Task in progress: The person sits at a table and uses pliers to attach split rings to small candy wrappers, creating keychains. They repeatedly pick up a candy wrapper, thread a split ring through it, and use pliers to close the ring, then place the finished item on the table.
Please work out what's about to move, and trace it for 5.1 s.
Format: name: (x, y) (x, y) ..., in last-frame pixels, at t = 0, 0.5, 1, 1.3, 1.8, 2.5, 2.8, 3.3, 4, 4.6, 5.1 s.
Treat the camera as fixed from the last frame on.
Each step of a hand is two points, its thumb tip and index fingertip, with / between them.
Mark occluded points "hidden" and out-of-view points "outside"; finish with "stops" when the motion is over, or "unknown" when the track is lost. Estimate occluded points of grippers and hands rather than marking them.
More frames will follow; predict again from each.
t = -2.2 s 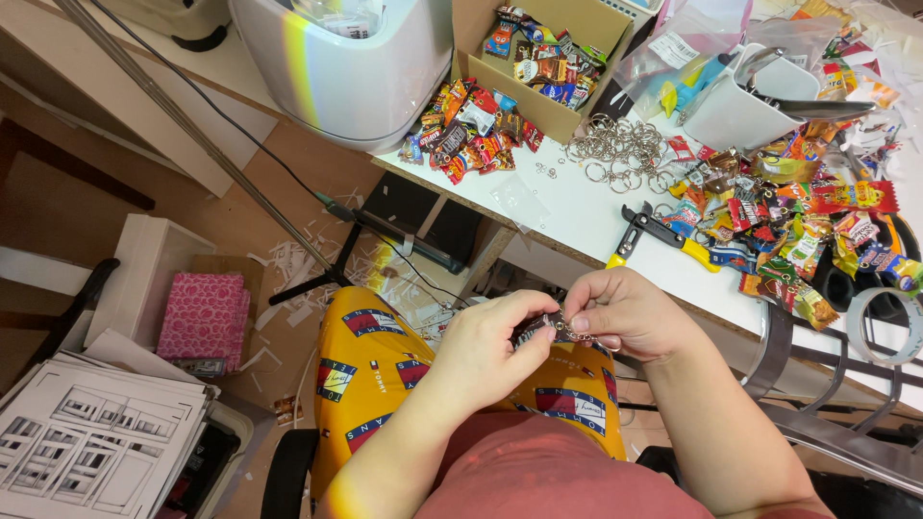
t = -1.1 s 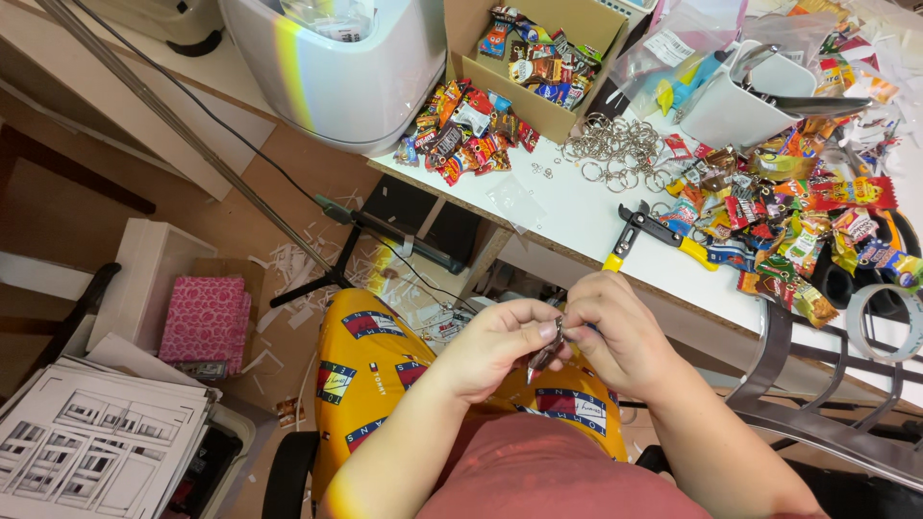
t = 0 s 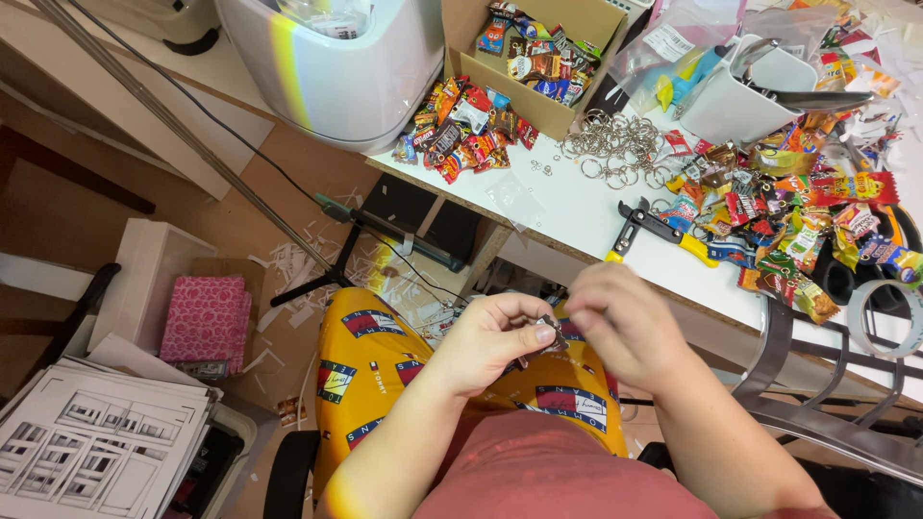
black pliers with yellow handles: (643, 232) (631, 231) (620, 231) (632, 282) (584, 352) (587, 330) (591, 322) (591, 316) (595, 336) stops
brown Hershey's wrapper keychain: (539, 332) (513, 311) (515, 305) (516, 318) (520, 341) (514, 319) (517, 310) (513, 312) (524, 317) stops
left hand: (553, 330)/(554, 317) (540, 305)/(539, 298) (534, 303)/(533, 296) (537, 316)/(536, 308) (547, 344)/(548, 332) (547, 316)/(551, 306) (550, 312)/(554, 300) (538, 310)/(544, 297) (546, 333)/(553, 321) (552, 336)/(557, 327) (552, 336)/(558, 327)
right hand: (581, 306)/(570, 301) (584, 271)/(653, 220) (591, 272)/(644, 207) (631, 314)/(618, 239) (597, 350)/(552, 321) (598, 335)/(558, 297) (596, 327)/(558, 288) (591, 321)/(563, 283) (600, 336)/(557, 303) (594, 352)/(562, 312) (583, 340)/(566, 311)

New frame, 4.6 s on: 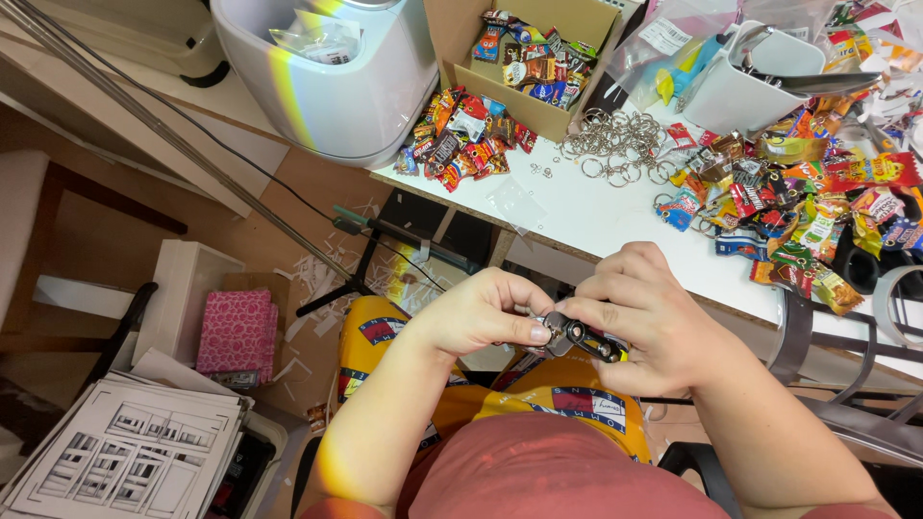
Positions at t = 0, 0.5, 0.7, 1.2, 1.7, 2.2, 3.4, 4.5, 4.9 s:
black pliers with yellow handles: (591, 342) (592, 339) (594, 322) (580, 325) (572, 326) (571, 322) (630, 326) (579, 324) (580, 328)
brown Hershey's wrapper keychain: (528, 319) (529, 319) (525, 305) (517, 306) (510, 309) (510, 306) (532, 299) (522, 305) (520, 307)
left hand: (553, 336)/(558, 327) (553, 336)/(560, 327) (560, 316)/(566, 304) (539, 293)/(539, 285) (538, 297)/(537, 282) (538, 294)/(536, 284) (554, 291)/(556, 277) (544, 291)/(551, 286) (544, 297)/(552, 291)
right hand: (594, 351)/(558, 312) (582, 339)/(563, 310) (583, 328)/(566, 286) (567, 340)/(576, 280) (562, 338)/(565, 282) (560, 337)/(566, 277) (619, 376)/(588, 302) (566, 322)/(573, 279) (569, 340)/(571, 285)

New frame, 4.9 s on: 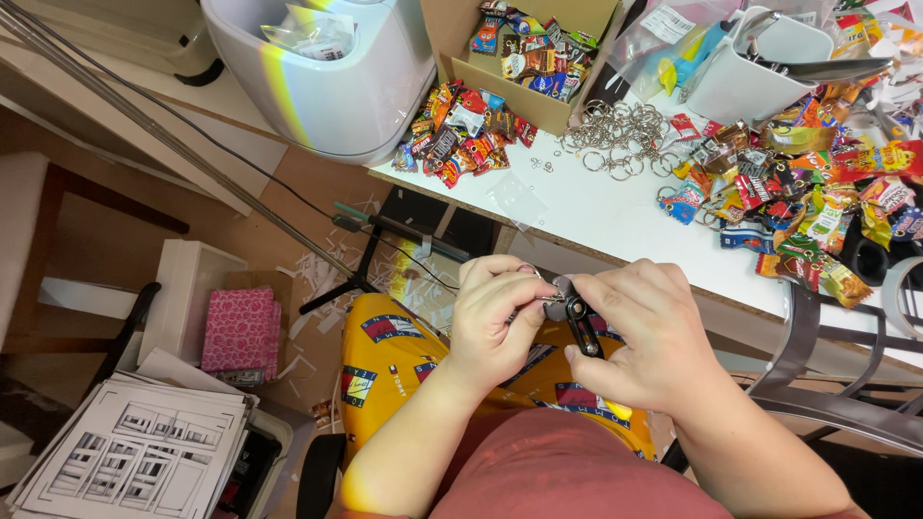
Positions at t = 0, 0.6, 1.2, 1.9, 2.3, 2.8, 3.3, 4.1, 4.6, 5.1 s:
black pliers with yellow handles: (581, 329) (579, 334) (572, 330) (566, 323) (568, 326) (619, 401) (606, 402) (550, 385) (566, 373) (582, 385)
brown Hershey's wrapper keychain: (521, 308) (518, 313) (509, 313) (502, 309) (503, 310) (538, 298) (552, 313) (534, 310) (539, 302) (549, 308)
left hand: (545, 298)/(553, 292) (542, 304)/(550, 297) (531, 298)/(540, 296) (528, 292)/(533, 293) (531, 296)/(535, 297) (535, 287)/(536, 277) (513, 279)/(520, 267) (521, 292)/(509, 251) (535, 304)/(531, 281) (531, 308)/(526, 278)
right hand: (571, 341)/(571, 286) (563, 355)/(563, 290) (559, 342)/(555, 288) (554, 330)/(550, 285) (555, 331)/(550, 287) (608, 307)/(570, 309) (558, 321)/(552, 323) (530, 321)/(538, 293) (551, 310)/(550, 289) (561, 318)/(556, 297)

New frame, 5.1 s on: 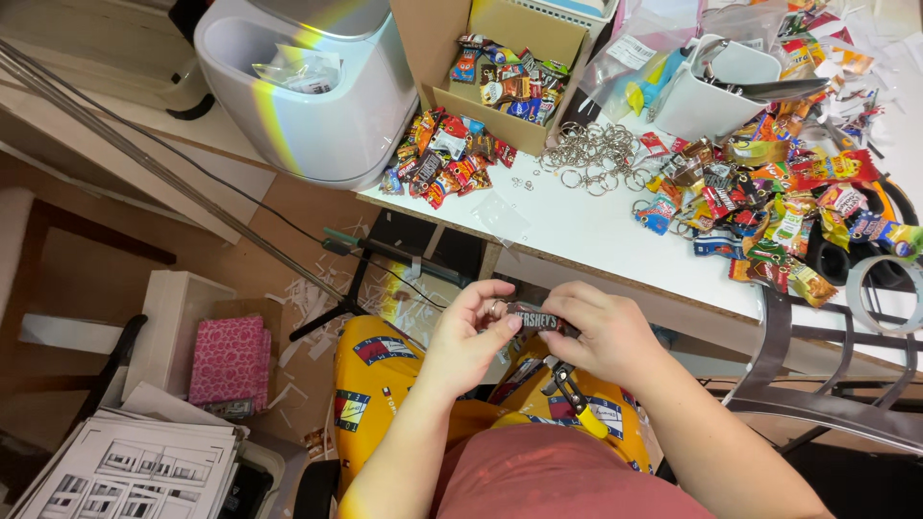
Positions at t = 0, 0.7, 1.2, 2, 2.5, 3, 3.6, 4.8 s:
black pliers with yellow handles: (571, 394) (651, 317) (725, 257) (564, 306) (614, 257) (570, 233) (576, 209) (571, 217)
brown Hershey's wrapper keychain: (535, 320) (645, 227) (770, 175) stops
white and brown mini candy wrapper: (499, 92) (499, 92) (499, 92) (499, 92) (499, 92) (499, 92) (499, 92) (492, 222)
left hand: (518, 321)/(512, 292) (509, 311)/(506, 281) (528, 320)/(528, 292) (530, 329)/(552, 318) (539, 329)/(522, 293) (529, 301)/(511, 249) (543, 288)/(530, 239) (504, 238)/(514, 214)
right hand: (547, 329)/(541, 308) (655, 258)/(676, 224) (777, 194)/(828, 167) (565, 354)/(520, 305) (607, 277)/(587, 268) (565, 263)/(568, 216) (572, 236)/(574, 196) (515, 271)/(510, 232)

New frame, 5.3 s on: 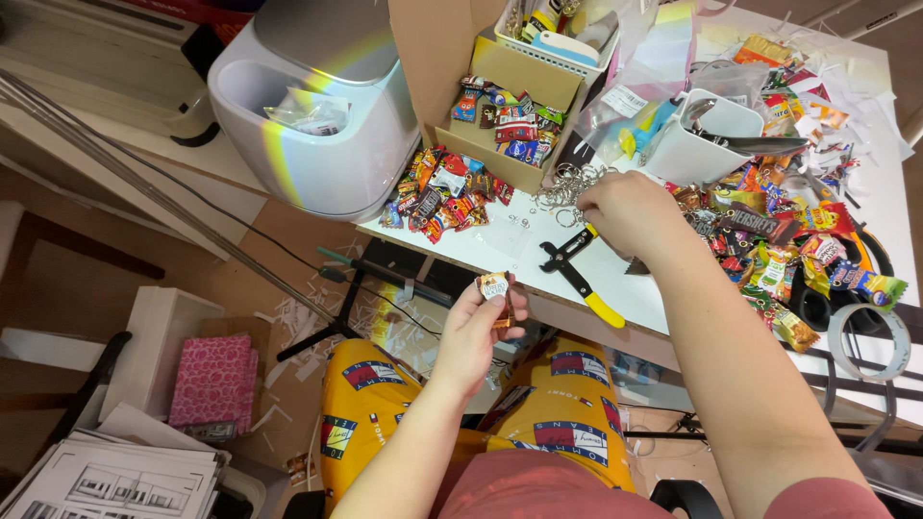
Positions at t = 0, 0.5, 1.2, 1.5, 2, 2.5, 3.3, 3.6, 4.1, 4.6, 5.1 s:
white and brown mini candy wrapper: (495, 288) (497, 300) (504, 300) (497, 307) (494, 315) (489, 312) (540, 235) (538, 228) (504, 213) (519, 215) (506, 229)
silver split ring with chain: (584, 206) (590, 206) (536, 291) (536, 301) (537, 312) (528, 316) (578, 203) (573, 204) (566, 212) (568, 210) (575, 208)
left hand: (498, 296)/(510, 283) (523, 312)/(517, 290) (537, 312)/(527, 295) (535, 314)/(528, 302) (528, 316)/(524, 308) (524, 310)/(524, 310) (520, 231)/(521, 229) (518, 226)/(520, 226) (516, 209)/(517, 204) (516, 224)/(519, 206) (527, 208)/(527, 213)
right hand: (589, 214)/(582, 210) (603, 207)/(596, 200) (541, 290)/(534, 276) (543, 306)/(536, 293) (536, 322)/(529, 292) (532, 313)/(523, 305) (567, 201)/(566, 188) (559, 202)/(559, 191) (554, 211)/(549, 202) (556, 210)/(553, 202) (562, 205)/(561, 196)

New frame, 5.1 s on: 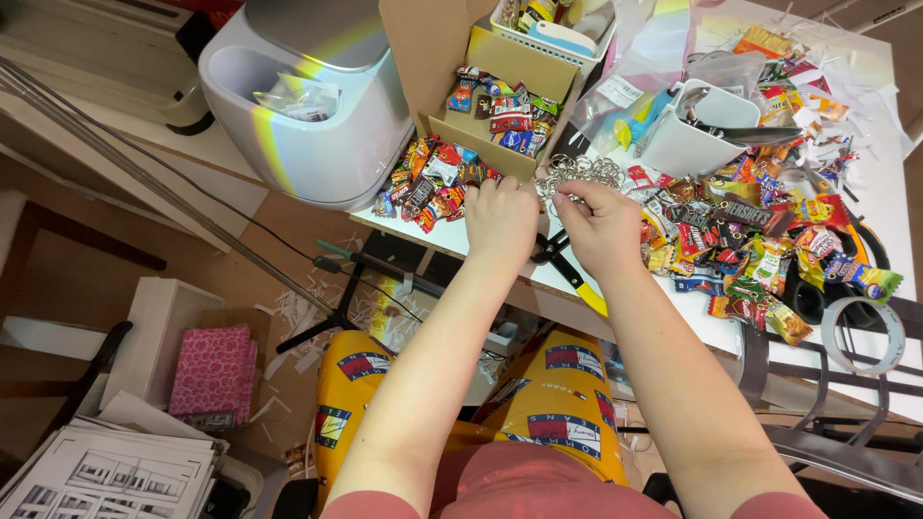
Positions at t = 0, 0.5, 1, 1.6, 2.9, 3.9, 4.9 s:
white and brown mini candy wrapper: (501, 220) (485, 235) (480, 256) (477, 266) (483, 276) (491, 285) (492, 287)
silver split ring with chain: (571, 199) (564, 220) (522, 263) (519, 267) (521, 277) (540, 292) (541, 285)
tiny metal jump ring: hidden (521, 229) (518, 249) (514, 259) (516, 271) (503, 278) (514, 273)
left hand: (524, 199)/(524, 204) (520, 232)/(517, 220) (516, 246)/(513, 238) (513, 253)/(509, 243) (516, 267)/(511, 245) (490, 282)/(500, 278) (495, 279)/(510, 275)
right hand: (558, 196)/(557, 187) (547, 215)/(550, 210) (527, 253)/(531, 255) (519, 260)/(528, 260) (521, 272)/(525, 270) (544, 291)/(538, 286) (545, 287)/(545, 290)

